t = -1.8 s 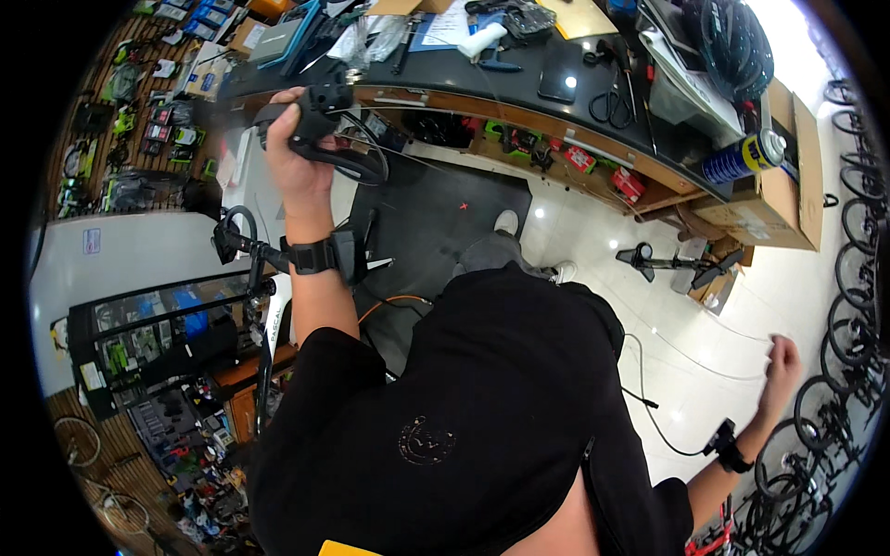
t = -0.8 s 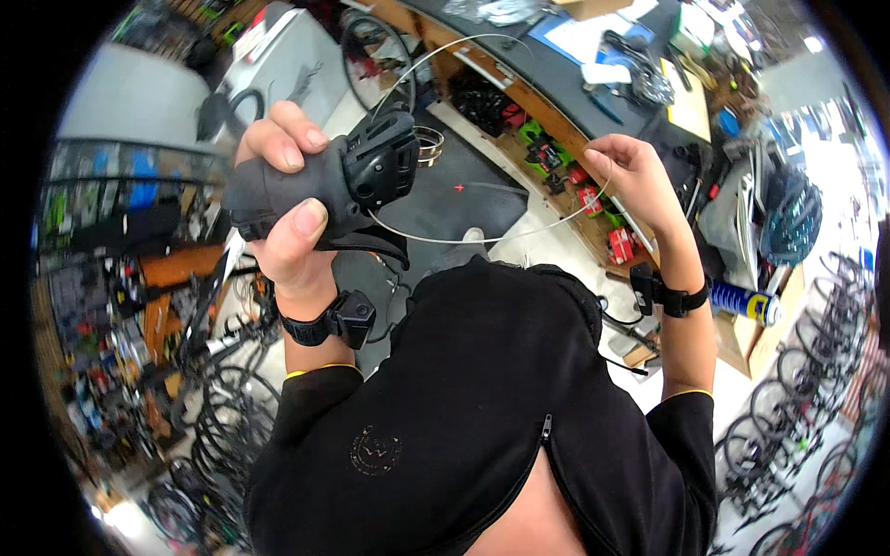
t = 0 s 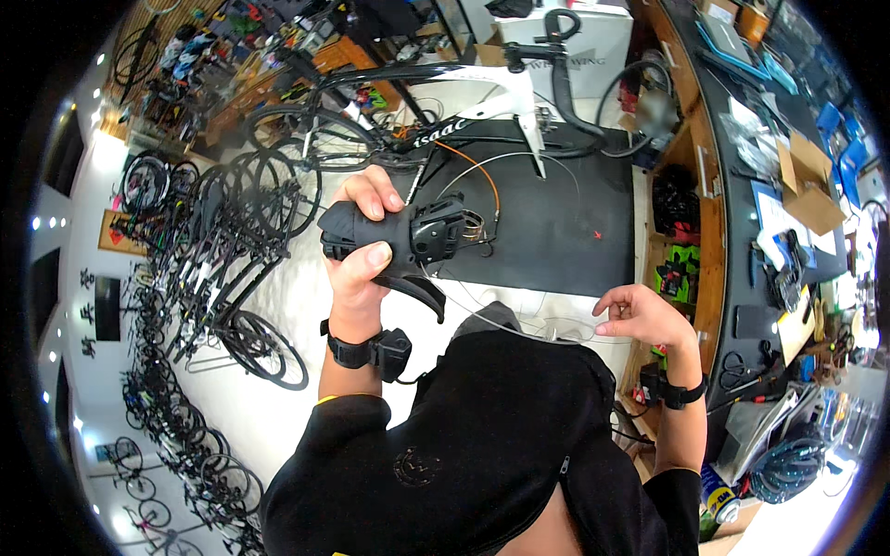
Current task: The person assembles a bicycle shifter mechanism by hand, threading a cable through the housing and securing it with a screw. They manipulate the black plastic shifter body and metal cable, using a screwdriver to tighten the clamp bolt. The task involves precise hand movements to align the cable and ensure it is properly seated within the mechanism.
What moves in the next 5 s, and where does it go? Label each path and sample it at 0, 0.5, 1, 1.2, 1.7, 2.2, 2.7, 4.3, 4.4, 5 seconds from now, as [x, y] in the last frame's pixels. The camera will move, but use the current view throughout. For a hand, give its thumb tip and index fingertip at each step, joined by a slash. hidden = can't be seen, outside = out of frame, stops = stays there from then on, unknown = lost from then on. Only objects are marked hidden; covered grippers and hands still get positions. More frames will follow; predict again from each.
black bicycle shifter with brake lever: [400, 239] [296, 233] [287, 205] [276, 212] [273, 215] [277, 228] [276, 222] [306, 186] [297, 179] [240, 183]
thin steel shifter cable: [512, 329] [341, 254] [326, 217] [364, 196] [372, 193] [406, 282] [434, 269] [458, 270] [409, 267] [437, 239]
left hand: [381, 254]/[373, 210] [296, 242]/[290, 219] [293, 196]/[285, 192] [275, 204]/[271, 203] [271, 209]/[267, 209] [269, 221]/[269, 215] [267, 218]/[266, 207] [296, 173]/[299, 164] [288, 167]/[292, 157] [210, 186]/[218, 157]
right hand: [597, 331]/[598, 318] [428, 266]/[425, 257] [354, 238]/[360, 238] [495, 194]/[501, 196] [781, 268]/[777, 265] [728, 251]/[719, 251] [710, 226]/[701, 227] unknown

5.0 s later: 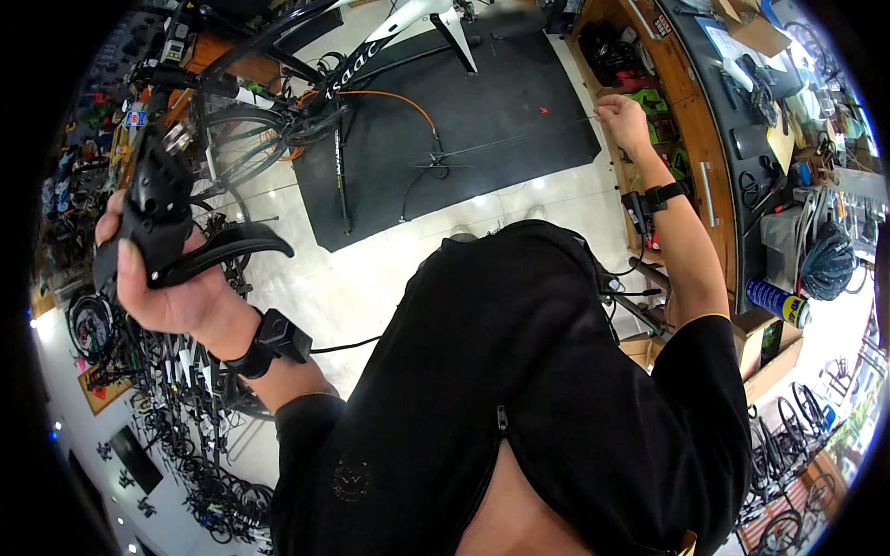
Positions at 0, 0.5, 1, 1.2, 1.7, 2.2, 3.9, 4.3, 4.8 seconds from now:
black bicycle shifter with brake lever: [156, 222] [149, 228] [162, 217] [132, 351] [150, 456] [139, 339] outside outside outside
thin steel shifter cable: [445, 154] [462, 187] [405, 198] [440, 160] [458, 185] [470, 168] [626, 45] [645, 15] [628, 3]
left hand: [119, 254]/[111, 209] [108, 282]/[99, 228] [110, 315]/[96, 244] [109, 412]/[93, 359] [139, 476]/[137, 452] [127, 373]/[129, 359] outside outside outside
right hand: [602, 107]/[599, 102] [614, 122]/[616, 114] [456, 223]/[432, 203] [494, 158]/[503, 159] [544, 139]/[545, 138] [605, 144]/[615, 145] [636, 58]/[637, 56] [654, 34]/[651, 29] [634, 18]/[631, 16]

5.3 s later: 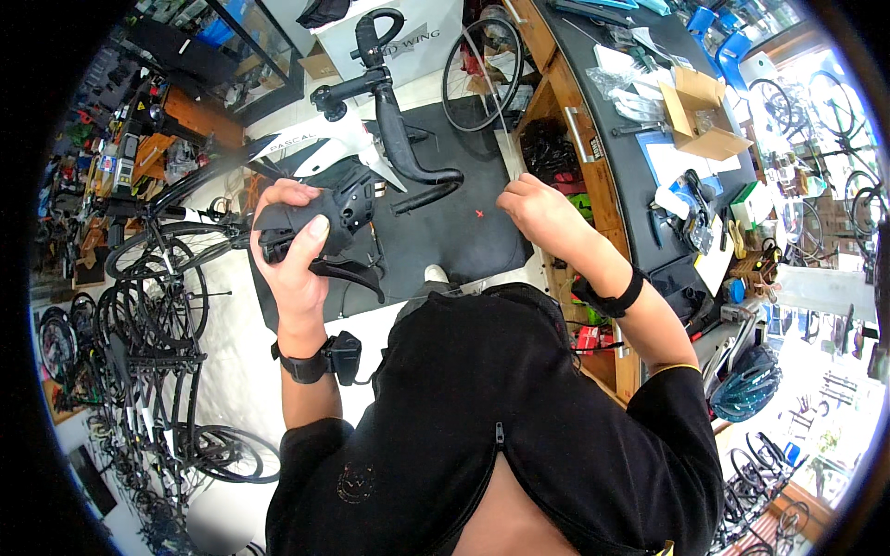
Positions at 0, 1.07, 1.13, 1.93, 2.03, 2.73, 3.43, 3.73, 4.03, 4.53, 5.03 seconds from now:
black bicycle shifter with brake lever: [325, 224] [328, 225] [327, 225] [324, 228] [325, 227] [331, 227] [389, 230] [455, 226] [460, 223] [382, 215] [263, 189]
thin steel shifter cable: [526, 257] [519, 255] [518, 256] [517, 258] [517, 258] [474, 257] [493, 217] [529, 251] [528, 241] [462, 187] [393, 301]
left hand: [320, 223]/[304, 197] [329, 227]/[311, 197] [329, 227]/[312, 197] [329, 228]/[310, 200] [328, 229]/[311, 199] [331, 230]/[311, 203] [426, 204]/[387, 199] [503, 262]/[451, 200] [513, 280]/[458, 167] [422, 234]/[375, 171] [325, 193]/[258, 150]
right hand: [515, 211]/[511, 208] [514, 223]/[508, 219] [514, 223]/[509, 220] [514, 230]/[510, 228] [515, 228]/[511, 226] [509, 190]/[508, 177] [453, 280]/[467, 154] [478, 293]/[470, 174] [492, 280]/[466, 192] [542, 220]/[502, 211] [630, 330]/[636, 313]

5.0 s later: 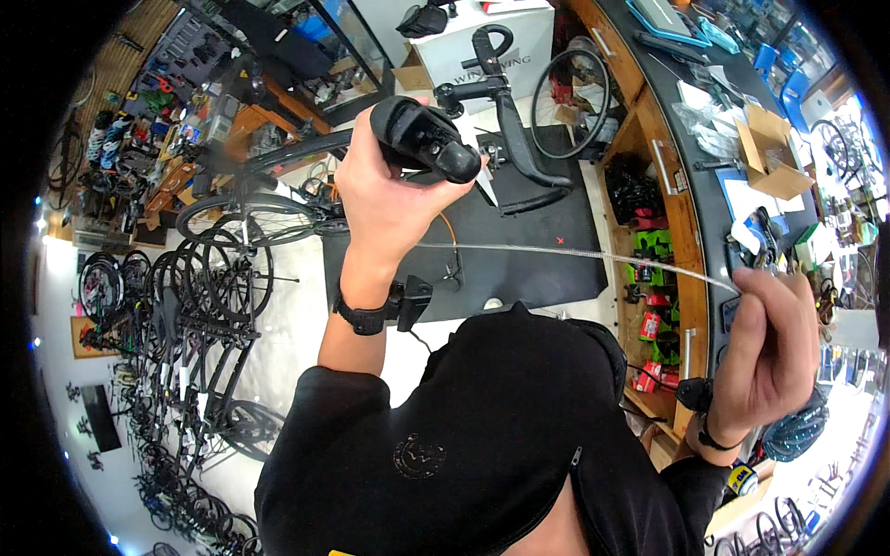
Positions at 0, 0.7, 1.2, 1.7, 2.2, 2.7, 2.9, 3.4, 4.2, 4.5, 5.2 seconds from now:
black bicycle shifter with brake lever: [421, 142] [402, 151] [574, 221] [548, 216] [447, 306] [452, 310] [453, 302] [465, 284] [494, 288] [498, 290] [481, 289]
thin steel shifter cable: [556, 250] [626, 167] [608, 224] [584, 234] [520, 325] [533, 328] [537, 326] [533, 317] [550, 322] [553, 322] [545, 323]
left hand: [480, 160]/[426, 105] [464, 170]/[404, 110] [572, 295]/[613, 189] [536, 276]/[589, 197] [462, 366]/[451, 262] [461, 369]/[457, 245] [464, 363]/[464, 244] [470, 351]/[472, 227] [504, 350]/[503, 229] [518, 350]/[501, 227] [502, 349]/[486, 230]
right hand: [744, 287]/[750, 268] [757, 264]/[759, 254] [605, 233]/[596, 239] [609, 290]/[613, 281] [714, 298]/[734, 318] [725, 295]/[741, 321] [719, 296]/[740, 320] [717, 321]/[722, 331] [726, 315]/[725, 331] stops

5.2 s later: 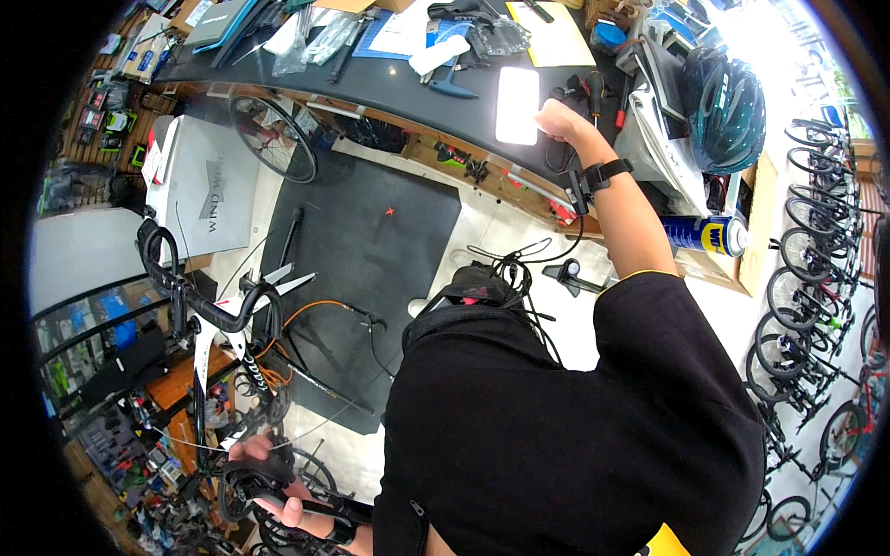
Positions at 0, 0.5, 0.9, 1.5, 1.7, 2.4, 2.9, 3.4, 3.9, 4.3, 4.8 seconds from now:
black bicycle shifter with brake lever: [257, 482] [257, 483] [278, 492] [320, 519] [339, 540] outside outside outside outside outside [190, 512]
thin steel shifter cable: [323, 423] [312, 428] [282, 458] [318, 492] [336, 514] outside outside outside outside [233, 551] [194, 507]
left hand: [291, 499]/[236, 440] [285, 500]/[233, 452] [301, 495]/[252, 464] [333, 514]/[295, 502] [351, 534]/[314, 526] outside outside outside outside outside/[220, 555] [195, 514]/[184, 505]
right hand: [520, 114]/[546, 130] [507, 102]/[530, 112] [513, 98]/[568, 86] [512, 94]/[550, 81] [507, 97]/[551, 81] [442, 134]/[460, 138] [327, 342]/[331, 332] [241, 503]/[232, 498] [228, 501]/[218, 488] [230, 491]/[241, 488] [229, 489]/[246, 494]

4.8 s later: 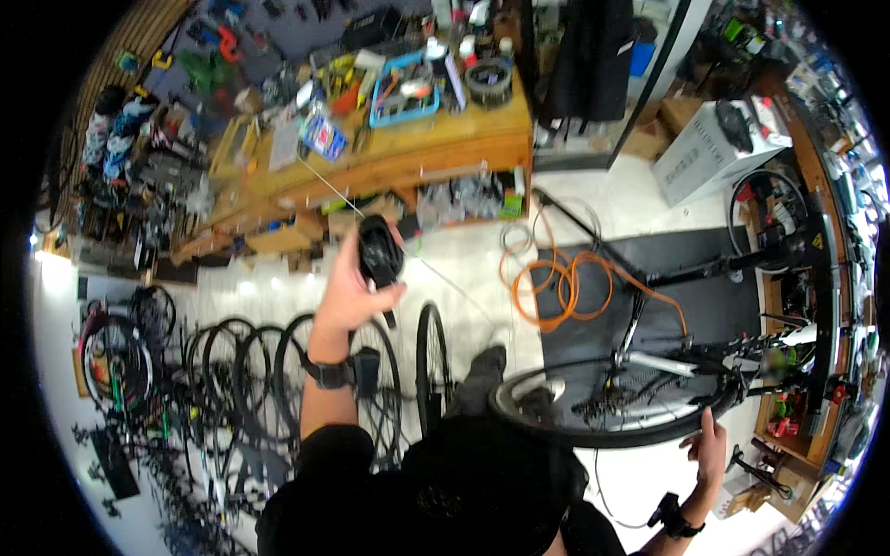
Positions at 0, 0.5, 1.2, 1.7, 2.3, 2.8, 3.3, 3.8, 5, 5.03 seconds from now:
black bicycle shifter with brake lever: [380, 256] [394, 194] [397, 116] [325, 121] [269, 133] [253, 164] [249, 156] [239, 145] [256, 140] [257, 141]
thin steel shifter cable: [442, 278] [448, 222] [419, 170] [345, 165] hidden hidden hidden hidden [279, 102] [281, 100]
blue-handled cable cutters: hidden outside outside outside outside outside outside outside [264, 61] [265, 61]
left hand: [405, 287]/[390, 223] [409, 236]/[423, 159] [403, 153]/[419, 99] [326, 148]/[341, 97] [267, 149]/[280, 118] [258, 166]/[264, 154] [257, 151]/[258, 154] [245, 151]/[250, 133] [244, 159]/[269, 125] [245, 159]/[269, 125]
right hand: [709, 407]/[692, 430] [705, 394]/[687, 419] [673, 415]/[702, 420] [644, 416]/[696, 421] [315, 41]/[335, 30] [354, 7]/[361, 12] [355, 4]/[367, 4] outside [310, 79]/[298, 66] [312, 78]/[299, 65]

